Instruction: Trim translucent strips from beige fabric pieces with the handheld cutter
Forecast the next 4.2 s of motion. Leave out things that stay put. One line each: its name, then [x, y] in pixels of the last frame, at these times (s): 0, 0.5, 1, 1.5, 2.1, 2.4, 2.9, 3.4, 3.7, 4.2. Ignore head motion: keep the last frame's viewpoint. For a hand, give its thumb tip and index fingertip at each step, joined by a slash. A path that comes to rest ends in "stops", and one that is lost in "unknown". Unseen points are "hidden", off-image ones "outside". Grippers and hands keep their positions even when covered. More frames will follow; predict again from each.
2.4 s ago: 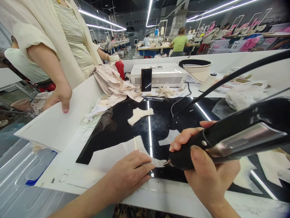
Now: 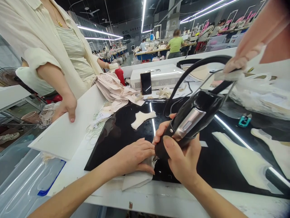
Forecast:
black handheld electric cutter: [188, 122] [196, 122] [193, 123] [195, 127] [199, 128] [191, 131] [196, 124] [197, 145] [198, 150] [182, 141]
large beige fabric panel with seam: [138, 176] [136, 176] [136, 176] [137, 176] [136, 176] [136, 176] [143, 170] [141, 173] [139, 177] [140, 178]
left hand: [155, 176]/[162, 154] [153, 177]/[158, 157] [153, 177]/[156, 159] [154, 176]/[157, 157] [152, 177]/[158, 158] [152, 179]/[158, 154] [135, 171]/[143, 169] [140, 158]/[148, 156] [139, 163]/[144, 159] [139, 166]/[145, 160]
right hand: [161, 135]/[172, 123] [164, 134]/[173, 124] [165, 132]/[175, 123] [166, 138]/[175, 124] [166, 142]/[174, 125] [162, 143]/[170, 129] [162, 136]/[171, 125] [170, 153]/[177, 137] [177, 156]/[184, 137] [169, 136]/[178, 121]

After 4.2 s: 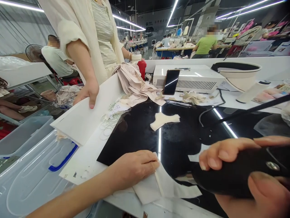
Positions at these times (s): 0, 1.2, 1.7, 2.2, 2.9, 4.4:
black handheld electric cutter: [270, 173] [241, 139] [241, 139] [241, 138] [237, 140] [243, 146]
large beige fabric panel with seam: [154, 185] [155, 185] [154, 181] [155, 181] [154, 176] [138, 158]
left hand: [155, 171]/[160, 166] [155, 170]/[161, 167] [157, 172]/[160, 166] [158, 172]/[164, 170] [152, 168]/[159, 167] [156, 176]/[164, 171]
right hand: [242, 158]/[254, 139] [197, 138]/[214, 125] [199, 138]/[217, 126] [196, 139]/[212, 126] [192, 139]/[209, 129] [199, 142]/[217, 134]

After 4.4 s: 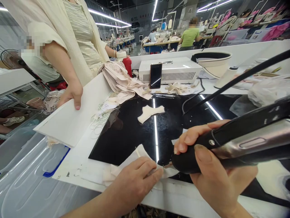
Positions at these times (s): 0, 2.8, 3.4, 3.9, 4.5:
black handheld electric cutter: [242, 139] outside stops
large beige fabric panel with seam: [135, 161] outside [163, 204] [168, 198] [141, 159]
left hand: [155, 178]/[163, 171] [180, 195]/[164, 195] [144, 157]/[147, 163] [158, 165]/[152, 167] [115, 131]/[118, 140]
right hand: [195, 141]/[213, 129] [186, 213]/[169, 200] [179, 215]/[170, 215] [174, 180]/[172, 189] [158, 157]/[159, 160]

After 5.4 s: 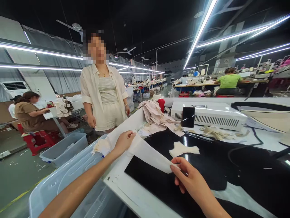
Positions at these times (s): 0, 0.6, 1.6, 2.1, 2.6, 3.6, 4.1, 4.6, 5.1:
large beige fabric panel with seam: [147, 153] [133, 136] hidden hidden hidden hidden hidden hidden hidden
translucent T-shaped piece: [237, 196] [237, 196] [237, 196] [237, 196] [237, 196] [241, 215] [233, 211] [229, 208] [229, 212]
right hand: [171, 164]/[171, 165] [150, 152]/[151, 147] unknown

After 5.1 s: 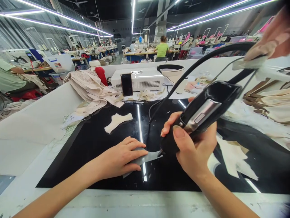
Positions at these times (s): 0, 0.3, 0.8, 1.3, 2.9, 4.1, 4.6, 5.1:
black handheld electric cutter: [201, 117] [202, 116] [203, 118] [197, 120] [184, 122] stops
translucent T-shaped piece: [144, 158] [144, 158] [143, 159] [142, 159] [141, 158] [123, 153] [118, 121] [121, 122]
left hand: [141, 170]/[150, 155] [140, 170]/[149, 155] [141, 170]/[150, 155] [141, 171]/[150, 155] [137, 152]/[136, 154] [126, 143]/[124, 144] [116, 120]/[114, 118] [120, 124]/[118, 119]
right hand: [172, 127]/[188, 117] [172, 126]/[188, 117] [173, 126]/[188, 121] [169, 129]/[183, 120] [163, 168]/[160, 146] [131, 144]/[134, 149] [123, 117]/[124, 117] [123, 119]/[124, 114]

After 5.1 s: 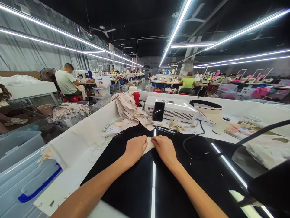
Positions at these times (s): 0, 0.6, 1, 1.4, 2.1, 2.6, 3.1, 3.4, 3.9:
left hand: [148, 146]/[146, 141] [147, 146]/[144, 144] [145, 146]/[143, 142] [173, 190]/[173, 188] outside outside outside outside outside
right hand: [151, 141]/[152, 137] [151, 145]/[153, 140] [146, 157]/[148, 149] outside outside outside outside outside outside

